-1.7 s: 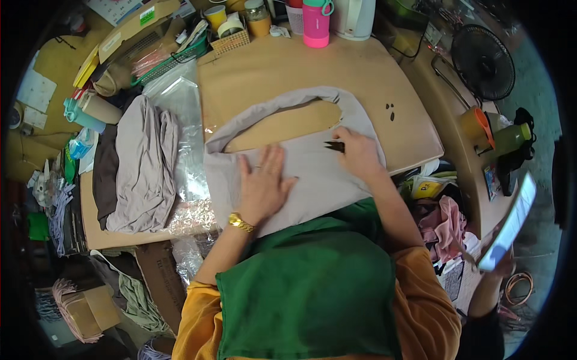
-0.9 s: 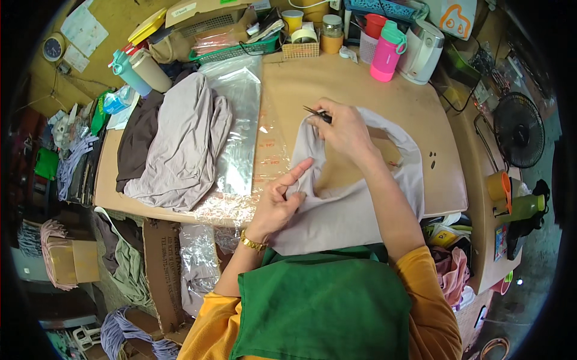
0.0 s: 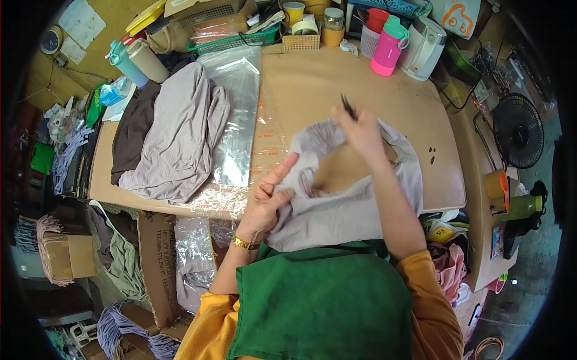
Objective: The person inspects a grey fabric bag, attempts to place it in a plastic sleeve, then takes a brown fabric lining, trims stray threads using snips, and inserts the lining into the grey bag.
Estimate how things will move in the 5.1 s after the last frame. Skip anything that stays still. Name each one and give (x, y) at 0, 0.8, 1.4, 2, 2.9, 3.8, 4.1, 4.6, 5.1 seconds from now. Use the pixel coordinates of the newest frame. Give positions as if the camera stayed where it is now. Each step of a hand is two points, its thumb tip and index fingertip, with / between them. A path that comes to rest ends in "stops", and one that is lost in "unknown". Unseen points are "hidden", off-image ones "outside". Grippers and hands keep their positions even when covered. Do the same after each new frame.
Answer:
grey fabric shoulder bag: (343, 209) (326, 152) (334, 155) (336, 164) (329, 181) (317, 179) (316, 181) (329, 180) (346, 184)
black thread snips: (349, 107) (360, 85) stops
left hand: (289, 189)/(290, 153) (268, 111)/(253, 99) (261, 179)/(263, 174) (272, 97)/(300, 107) (306, 100)/(323, 104) (372, 142)/(372, 158) (375, 149)/(374, 170) (330, 111)/(339, 115) (289, 135)/(285, 129)
right hand: (330, 114)/(335, 120) (388, 112)/(394, 93) (402, 182)/(404, 183) (393, 106)/(366, 109) (383, 151)/(373, 145) (384, 142)/(381, 140) (379, 145)/(378, 150) (385, 135)/(394, 125) (364, 118)/(362, 94)

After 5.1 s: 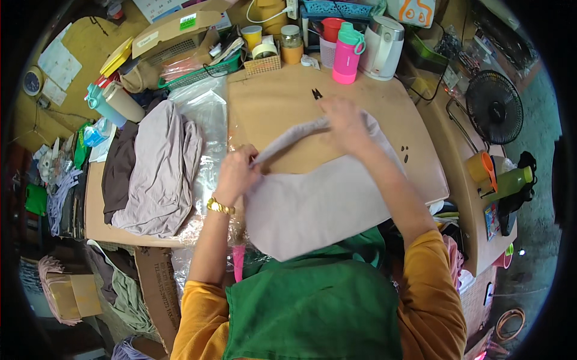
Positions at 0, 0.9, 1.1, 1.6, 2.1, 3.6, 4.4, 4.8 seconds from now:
grey fabric shoulder bag: (320, 198) (308, 197) (314, 195) (314, 195) (309, 172) (309, 162) stops
black thread snips: (318, 95) (318, 95) (318, 95) (292, 94) (281, 90) stops
clear plastic wrapper with red print: (203, 216) (203, 216) (203, 216) (203, 216) (203, 216) (179, 226) (205, 231) (201, 230)
open cardboard box of packed bags: (167, 288) (167, 288) (167, 288) (167, 288) (167, 288) (167, 288) (184, 297) (194, 295)
left hand: (258, 161)/(253, 156) (229, 157)/(224, 147) (234, 184)/(219, 164) (275, 235)/(290, 204) (243, 207)/(245, 204) (207, 207)/(196, 186) (186, 232)/(192, 228) (238, 261)/(236, 262)
right hand: (327, 131)/(321, 109) (311, 160)/(312, 136) (345, 201)/(345, 175) (285, 109)/(292, 93) (387, 193)/(384, 187) (194, 249)/(189, 242) (245, 244)/(235, 238) (242, 246)/(230, 240)

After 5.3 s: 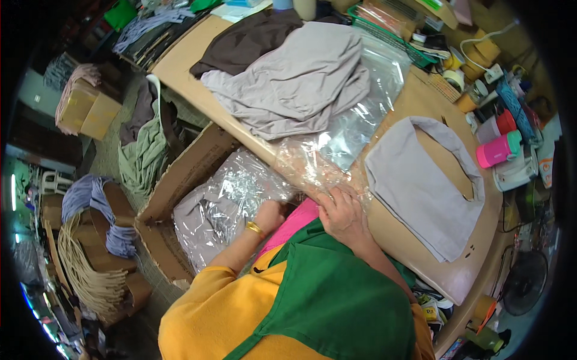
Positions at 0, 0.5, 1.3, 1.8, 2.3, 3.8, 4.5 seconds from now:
clear plastic wrapper with red print: (317, 169) (324, 167) (327, 176) (326, 172) (333, 159) (332, 148) (329, 153)
white chair draped with green and brown fabric: (147, 133) (147, 133) (152, 125) (161, 137) stops
left hand: (284, 209)/(279, 209) (206, 125)/(200, 125) (172, 117)/(162, 120) (181, 137)/(177, 144) (329, 170)/(342, 154) (335, 101)/(328, 100) (334, 117)/(327, 112)
right hand: (325, 209)/(323, 194) (329, 208)/(328, 196) (324, 219)/(326, 205) (324, 218)/(330, 196) (327, 190)/(349, 156) (316, 175)/(334, 150) (314, 183)/(321, 166)

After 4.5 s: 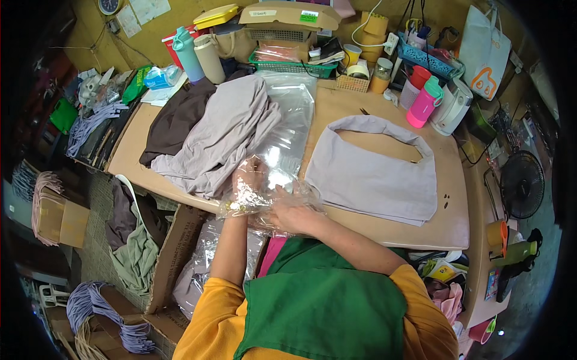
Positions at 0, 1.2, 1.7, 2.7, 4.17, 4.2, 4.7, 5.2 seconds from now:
clear plastic sleeve: hidden (270, 151) (274, 151) (275, 156) (291, 208) (327, 212) (382, 208) (377, 208)
clear plastic wrapper with red print: (272, 191) (268, 196) (266, 197) (267, 193) (315, 181) stops
left hand: (262, 160)/(256, 158) (250, 160)/(243, 157) (244, 177)/(241, 172) (275, 213)/(269, 218) (371, 223)/(369, 191) (355, 215)/(353, 184) (331, 212)/(330, 207) (336, 189)/(335, 188)
right hand: (271, 221)/(272, 204) (262, 169)/(264, 151) (262, 179)/(262, 155) (253, 174)/(254, 161) (370, 202)/(373, 201) (379, 203)/(381, 201) (342, 206)/(349, 195) (358, 195)/(361, 192)

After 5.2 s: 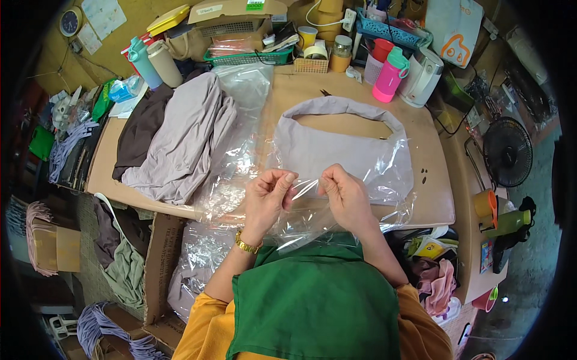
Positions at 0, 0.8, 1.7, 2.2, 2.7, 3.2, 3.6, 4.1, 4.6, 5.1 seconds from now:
clear plastic sleeve: (341, 193) (341, 199) (274, 241) (279, 242) (285, 228) (304, 218) (273, 234) (289, 224) (273, 216) (334, 213)
left hand: (294, 179)/(294, 178) (306, 199)/(296, 207) (166, 204)/(180, 205) (190, 204)/(203, 202) (190, 184)/(213, 197) (274, 220)/(261, 224) (195, 200)/(195, 202) (211, 181)/(222, 202) (179, 183)/(195, 171) (237, 229)/(242, 228)
right hand: (318, 182)/(322, 179) (308, 189)/(316, 191) (373, 234)/(361, 230) (347, 231)/(342, 228) (341, 214)/(340, 214) (310, 216)/(305, 191) (383, 274)/(357, 261) (356, 244)/(352, 235) (367, 221)/(370, 223) (428, 167)/(405, 174)

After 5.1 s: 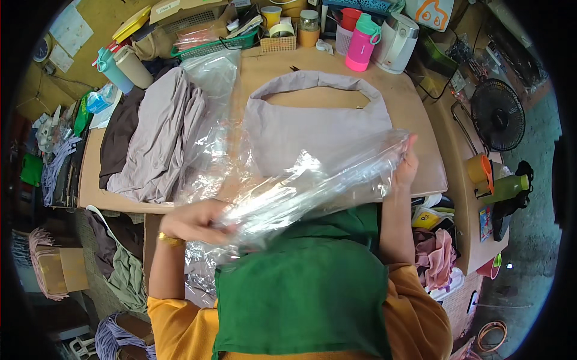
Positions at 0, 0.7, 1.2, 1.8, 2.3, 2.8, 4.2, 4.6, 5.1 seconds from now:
grey fabric shoulder bag: (318, 135) (318, 135) (318, 135) (318, 135) (331, 145) (331, 159) (312, 102) (375, 95) (357, 167)
clear plastic sleeve: (311, 191) (251, 191) (266, 189) (300, 140) (303, 98) (313, 115) (249, 41) (387, 102) (365, 159)
left hand: (214, 218)/(219, 216) (169, 165)/(182, 148) (176, 162)/(194, 159) (166, 188)/(175, 194) (289, 156)/(274, 149) (323, 175)/(294, 162) (247, 82)/(286, 39) (380, 206)/(420, 166) (349, 232)/(382, 200)
right hand: (413, 134)/(388, 142) (355, 199)/(346, 204) (364, 196)/(353, 199) (434, 110)/(411, 100) (360, 184)/(364, 150) (385, 193)/(378, 182) (339, 95)/(346, 79) (361, 103)/(359, 85) (339, 150)/(336, 130)

